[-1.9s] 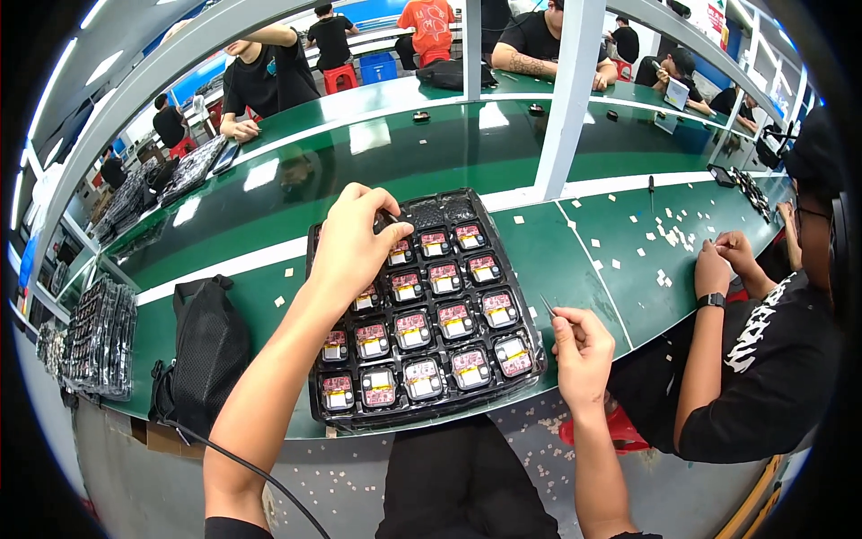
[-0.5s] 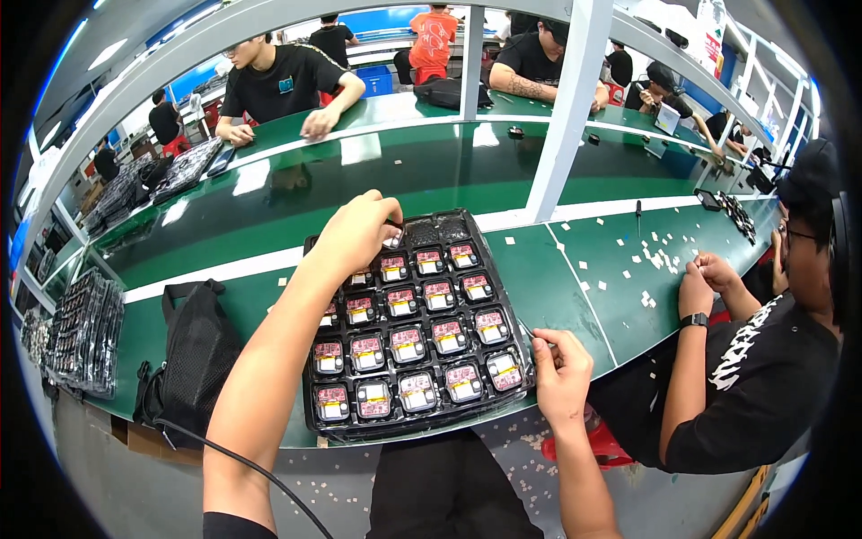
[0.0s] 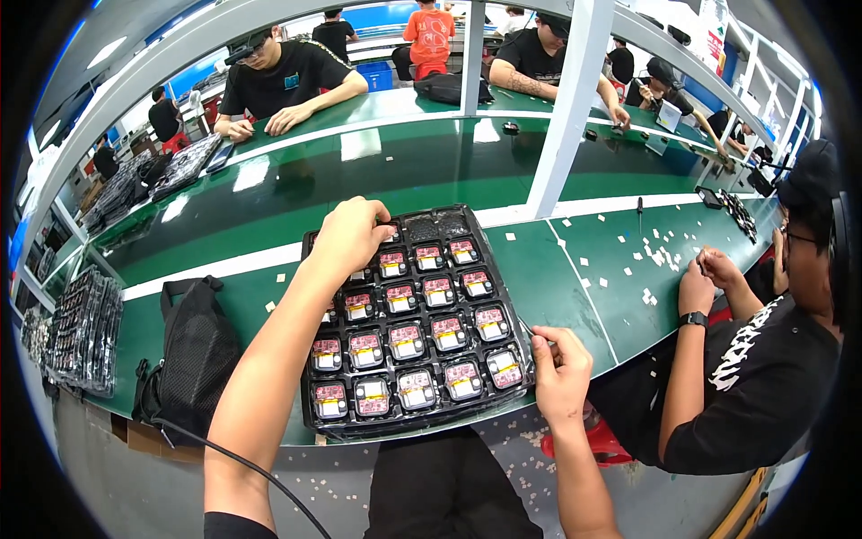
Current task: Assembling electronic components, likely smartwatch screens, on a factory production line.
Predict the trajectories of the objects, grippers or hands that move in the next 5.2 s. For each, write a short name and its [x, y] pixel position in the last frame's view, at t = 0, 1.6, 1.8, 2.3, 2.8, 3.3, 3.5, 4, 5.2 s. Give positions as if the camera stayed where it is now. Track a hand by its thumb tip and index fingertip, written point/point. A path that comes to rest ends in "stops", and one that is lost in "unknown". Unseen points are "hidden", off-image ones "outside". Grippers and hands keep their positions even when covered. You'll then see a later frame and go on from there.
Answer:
metal tweezers: [529, 333] [541, 332] [542, 330] [543, 330] [541, 329] [542, 330] [542, 330] [541, 332] [508, 493]
black watch module with red circuit board: hidden hidden hidden hidden hidden hidden hidden [567, 320] [469, 479]
left hand: [388, 230]/[382, 223] outside outside [298, 492]/[313, 504] [295, 472]/[334, 502] [328, 488]/[394, 531] [350, 501]/outside outside [461, 501]/[458, 438]
right hand: [538, 336]/[539, 331] [547, 332]/[547, 325] [542, 333]/[541, 325] [543, 332]/[543, 325] [543, 332]/[542, 325] [542, 332]/[542, 326] [543, 332]/[542, 326] [539, 339]/[542, 328] [462, 514]/[496, 465]

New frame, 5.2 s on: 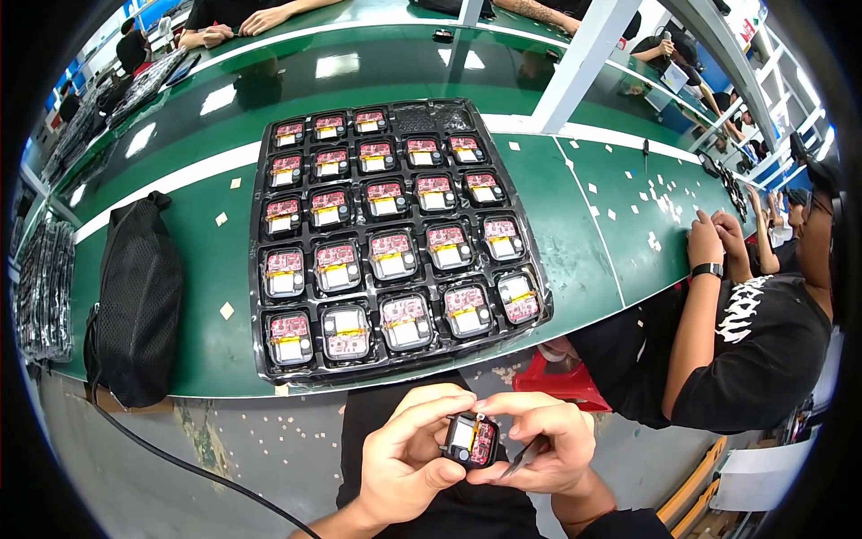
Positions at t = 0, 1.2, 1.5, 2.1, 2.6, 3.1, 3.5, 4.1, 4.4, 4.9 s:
metal tweezers: [520, 458] [470, 422] [465, 416] [467, 419] [559, 253] [547, 254] [543, 258] [578, 269] [592, 263] [525, 449]
black watch module with red circuit board: [471, 441] [446, 439] [445, 434] [440, 438] [412, 164] [418, 119] stops
black watch module with red circuit board: hidden hidden hidden hidden hidden hidden hidden [587, 239] [584, 247] [484, 440]
left hand: [468, 475]/[458, 388] [444, 473]/[434, 398] [453, 468]/[434, 396] [447, 476]/[424, 401] [431, 197]/[405, 140] [443, 150]/[412, 128] [433, 154]/[410, 107] [512, 484]/[508, 455] [516, 498]/[519, 474] [458, 490]/[432, 393]
right hand: [462, 483]/[507, 424] [473, 427]/[480, 412] [471, 418]/[480, 406] [480, 416]/[485, 400] [561, 256]/[555, 252] [553, 261]/[550, 256] [548, 268]/[549, 260] [567, 264]/[579, 250] [579, 260]/[596, 248] [470, 472]/[517, 419]

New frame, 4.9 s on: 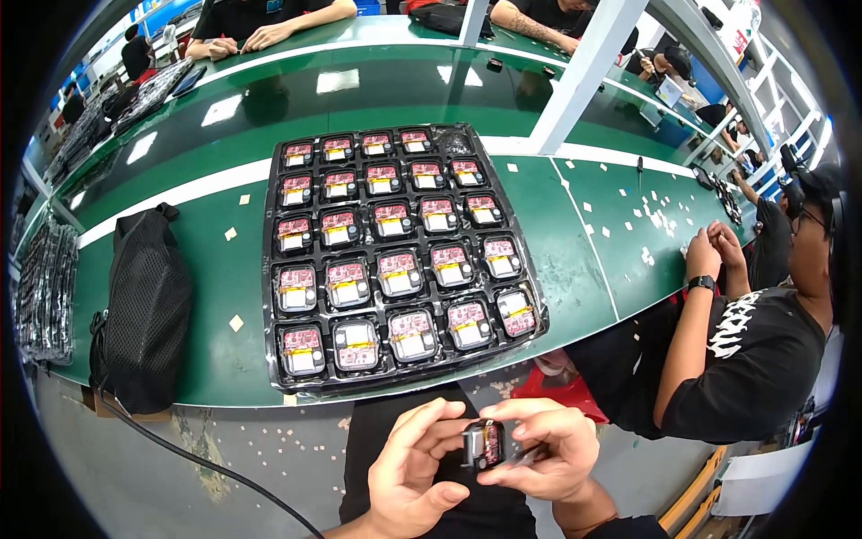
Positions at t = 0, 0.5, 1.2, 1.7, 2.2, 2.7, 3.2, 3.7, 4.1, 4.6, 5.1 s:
metal tweezers: [523, 454] [464, 430] [465, 433] [457, 429] [527, 380] [540, 268] [537, 266] [538, 272] [535, 271] [538, 279] [538, 284]
black watch module with red circuit board: [485, 445] [434, 448] [435, 447] [435, 445] [419, 460] [459, 170] [459, 150] [454, 144] stops
left hand: [461, 491]/[435, 403] [433, 482]/[417, 415] [437, 479]/[419, 416] [445, 476]/[420, 417] [432, 502]/[395, 424] [479, 197]/[463, 169] [472, 159]/[450, 157] [400, 197]/[388, 151] [254, 304]/[249, 280] [267, 312]/[269, 297] [265, 313]/[268, 300]
right hand: [471, 477]/[515, 426] [467, 439]/[479, 421] [460, 438]/[471, 424] [460, 433]/[474, 422] [523, 377]/[537, 366] [543, 274]/[542, 273] [540, 276]/[540, 274] [541, 283]/[541, 277] [539, 285]/[541, 276] [542, 291]/[543, 281] [538, 298]/[540, 288]

